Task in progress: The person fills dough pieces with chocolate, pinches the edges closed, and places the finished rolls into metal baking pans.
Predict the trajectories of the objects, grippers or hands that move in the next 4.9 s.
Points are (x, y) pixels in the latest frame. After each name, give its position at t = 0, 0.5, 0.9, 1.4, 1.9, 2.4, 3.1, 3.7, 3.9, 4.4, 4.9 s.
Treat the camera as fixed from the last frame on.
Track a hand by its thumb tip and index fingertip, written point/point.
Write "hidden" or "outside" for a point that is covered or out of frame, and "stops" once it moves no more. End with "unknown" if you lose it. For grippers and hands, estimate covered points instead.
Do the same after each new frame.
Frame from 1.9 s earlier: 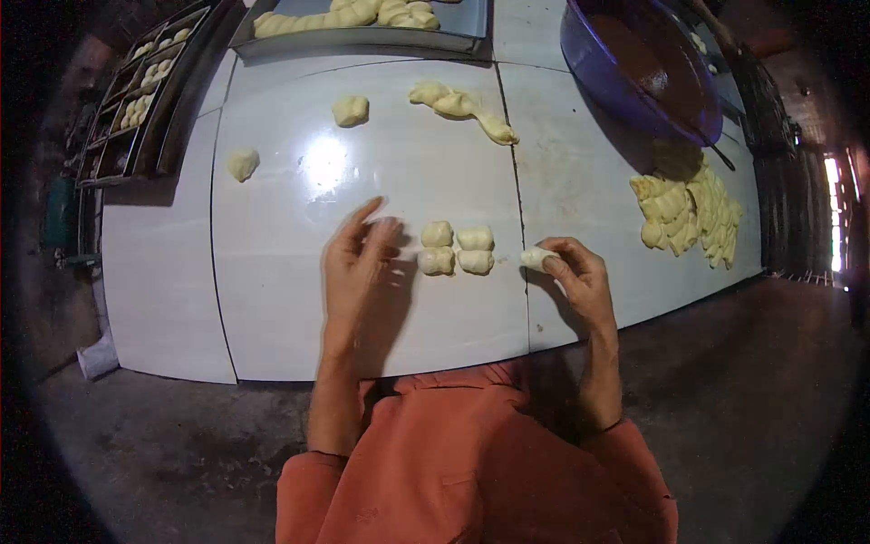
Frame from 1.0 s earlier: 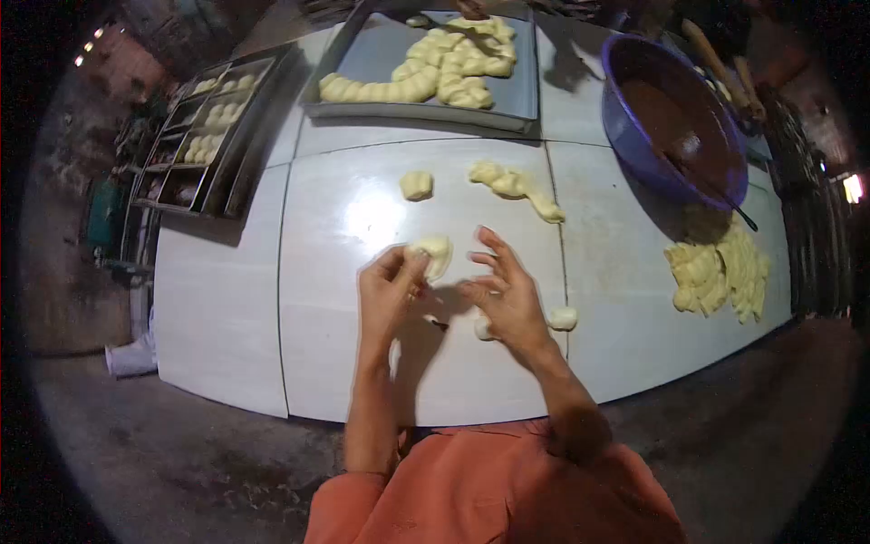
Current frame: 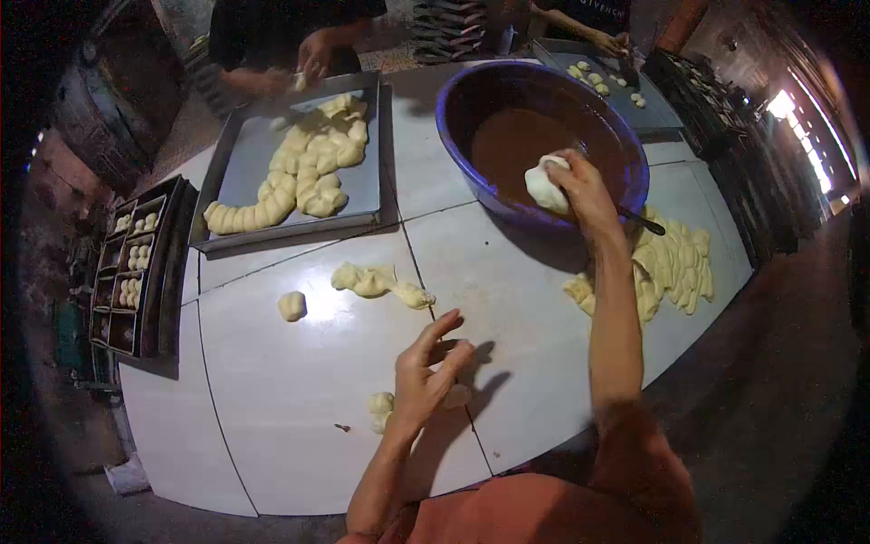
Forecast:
small filled dough roll: (457, 396) (457, 396) (457, 396) (457, 396) (457, 396) (457, 396) (454, 398) (438, 413) (418, 413) (403, 417) (130, 351)
round dough piece: (548, 185) (530, 186) (478, 282) (404, 340) (397, 364) (420, 385) (432, 394) (417, 406) (399, 408) (378, 422) (112, 349)
cluster of filled dough rolls: (382, 411) (382, 411) (382, 411) (382, 411) (382, 411) (397, 411) (418, 410) (392, 414) (385, 420) (343, 436) (110, 353)
left hand: (470, 343)/(452, 308) (464, 346)/(457, 323) (454, 280)/(480, 271) (405, 330)/(410, 320) (407, 356)/(409, 338) (431, 378)/(433, 359) (423, 419)/(419, 382) (386, 439)/(372, 381) (371, 417)/(378, 390) (342, 435)/(340, 420) (108, 362)/(103, 339)
right hand: (546, 160)/(541, 159) (517, 173)/(519, 179) (500, 240)/(487, 235) (418, 337)/(419, 320) (417, 366)/(413, 341) (422, 347)/(438, 346) (446, 409)/(437, 374) (423, 442)/(409, 384) (409, 431)/(396, 385) (385, 435)/(387, 414) (115, 364)/(124, 343)

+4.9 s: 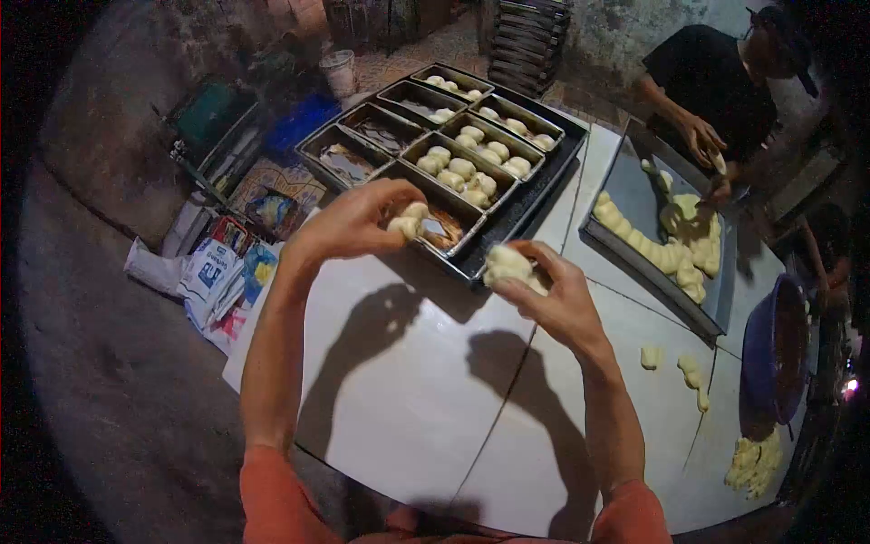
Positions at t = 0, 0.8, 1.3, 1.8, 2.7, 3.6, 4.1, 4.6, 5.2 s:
small filled dough roll: (508, 275) (425, 225) (437, 236) (437, 236) hidden hidden hidden hidden hidden
round dough piece: (511, 258) (432, 216) (439, 212) hidden hidden hidden hidden hidden hidden
cluster of filled dough rolls: (406, 222) (410, 200) (407, 199) hidden hidden hidden hidden hidden hidden
long dough strip: hidden hidden hidden hidden (743, 464) (739, 465) (717, 452) (637, 438) (633, 439)
left hand: (406, 235)/(422, 199) (403, 214)/(426, 197) (417, 199)/(433, 178) (463, 202)/(467, 188) (727, 471)/(735, 451) (740, 465)/(737, 457) (715, 457)/(720, 448) (614, 436)/(603, 419) (665, 462)/(674, 457)
right hand: (498, 281)/(504, 256) (428, 226)/(437, 209) (487, 179)/(488, 172) (494, 183)/(493, 165) (734, 488)/(729, 494) (725, 477)/(729, 476) (705, 472)/(712, 462) (651, 484)/(665, 465) (684, 475)/(682, 465)

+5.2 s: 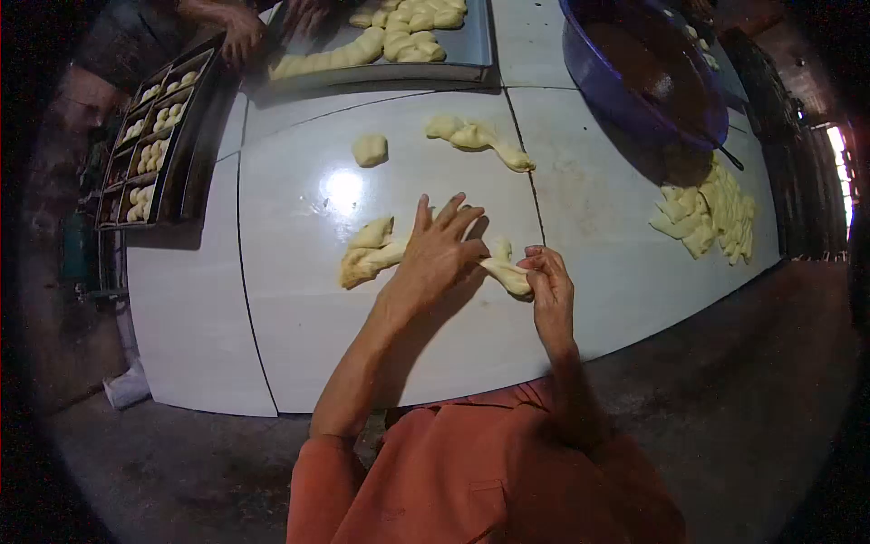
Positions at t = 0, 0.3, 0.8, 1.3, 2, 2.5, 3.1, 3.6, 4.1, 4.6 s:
small dough piece: (510, 276) (510, 278) (521, 271) (529, 269) (568, 276) (613, 216) (619, 106) (651, 101) (549, 211) (491, 253)
left hand: (473, 263)/(481, 251) (476, 286)/(498, 239) (488, 274)/(495, 235) (501, 265)/(511, 251) (571, 284)/(557, 260) (650, 203)/(598, 155) (613, 198)/(600, 181) (636, 144)/(629, 143) (543, 205)/(539, 195) (484, 229)/(483, 224)
right hand: (533, 269)/(524, 255) (507, 276)/(514, 261) (536, 245)/(523, 251) (519, 268)/(520, 263) (570, 273)/(569, 256) (643, 204)/(633, 187) (618, 104)/(615, 100) (662, 65)/(654, 70) (548, 229)/(560, 191) (498, 270)/(491, 252)

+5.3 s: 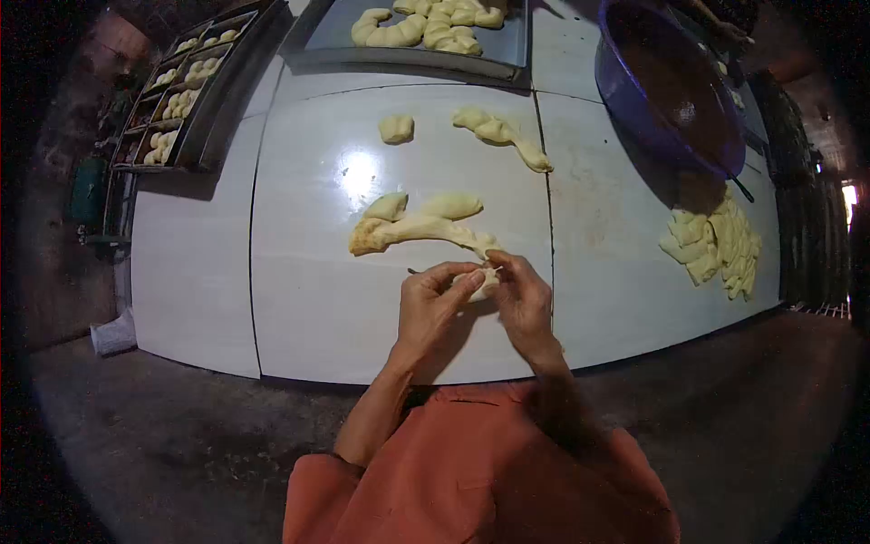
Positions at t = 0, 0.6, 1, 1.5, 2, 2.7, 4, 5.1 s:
long dough strip: (415, 228) (401, 221) (383, 224) (379, 229) (408, 232) stops
small dough piece: (481, 283) (477, 305) stops
small dough piece: (451, 207) (447, 205) (456, 200) (468, 213) (494, 216) (630, 200) (593, 176) (496, 234)
left hand: (478, 272)/(480, 267) (438, 226)/(411, 197) (439, 224)/(429, 209) (438, 232)/(435, 214) (503, 239)/(478, 191) (667, 222)/(630, 149) (581, 169)/(590, 170) (486, 225)/(493, 211)
right hand: (482, 277)/(492, 253) (462, 198)/(468, 175) (443, 198)/(439, 178) (452, 218)/(450, 208) (496, 218)/(490, 198) (665, 178)/(652, 168) (614, 153)/(607, 140) (502, 223)/(511, 209)

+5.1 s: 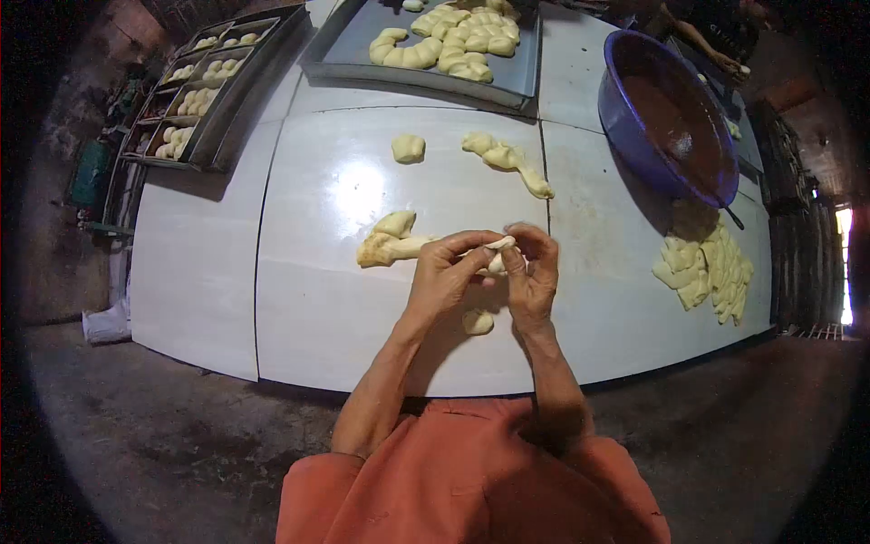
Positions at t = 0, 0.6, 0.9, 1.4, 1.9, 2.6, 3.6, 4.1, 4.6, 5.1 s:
long dough strip: (397, 248) (397, 248) (397, 248) (397, 248) (396, 234) (386, 232) (396, 246) (382, 256) (416, 251) (415, 240)
small dough piece: (477, 321) (477, 321) (475, 314) (469, 341) stops
small dough piece: (499, 254) (491, 295) (475, 298) (469, 323) stops
crumpled dough piece: hidden hidden hidden (482, 267) (454, 242) (448, 239) (494, 234) stops
small dough piece: (396, 223) (396, 223) (396, 223) (396, 223) (396, 223) (396, 223) (396, 223) (404, 225) (436, 210) (527, 192)
left hand: (492, 246)/(498, 233) (475, 292)/(462, 267) (485, 321)/(457, 272) (463, 322)/(431, 274) (434, 249)/(433, 237) (427, 249)/(430, 228) (383, 250)/(353, 218) (374, 261)/(360, 231) (416, 240)/(415, 216) (434, 227)/(410, 189)
right hand: (506, 245)/(515, 232) (498, 302)/(503, 282) (492, 291)/(488, 283) (486, 278)/(499, 255) (454, 245)/(456, 225) (436, 239)/(436, 236) (478, 238)/(487, 222) (394, 228)/(391, 213) (410, 221)/(417, 210) (533, 174)/(533, 164)

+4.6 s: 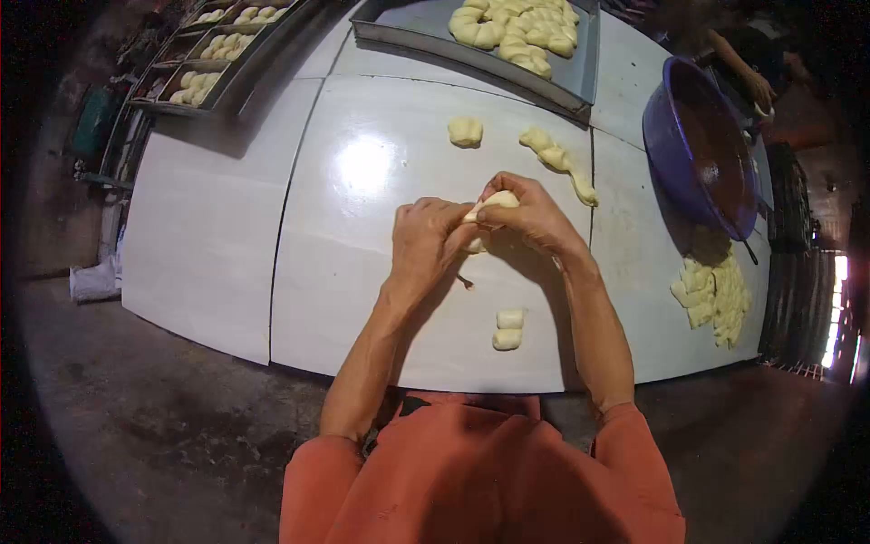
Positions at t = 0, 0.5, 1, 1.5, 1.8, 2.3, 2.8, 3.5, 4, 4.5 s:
small dough piece: (498, 203) (598, 201) (589, 249) (696, 228) (701, 177) (709, 172) (647, 233) (577, 252) (585, 272) (562, 315)
left hand: (477, 231)/(478, 206) (507, 221)/(485, 178) (589, 227)/(585, 238) (678, 274)/(658, 219) (639, 251)/(629, 229) (637, 262)/(624, 245) (637, 224)/(636, 225) (589, 225)/(579, 224) (597, 267)/(599, 255) (560, 279)/(549, 257)
right hand: (479, 211)/(483, 200) (616, 188)/(612, 177) (598, 249)/(597, 237) (723, 217)/(719, 205) (706, 168)/(704, 165) (715, 159)/(707, 161) (679, 229)/(670, 212) (596, 264)/(590, 245) (597, 262)/(612, 257) (573, 330)/(584, 306)

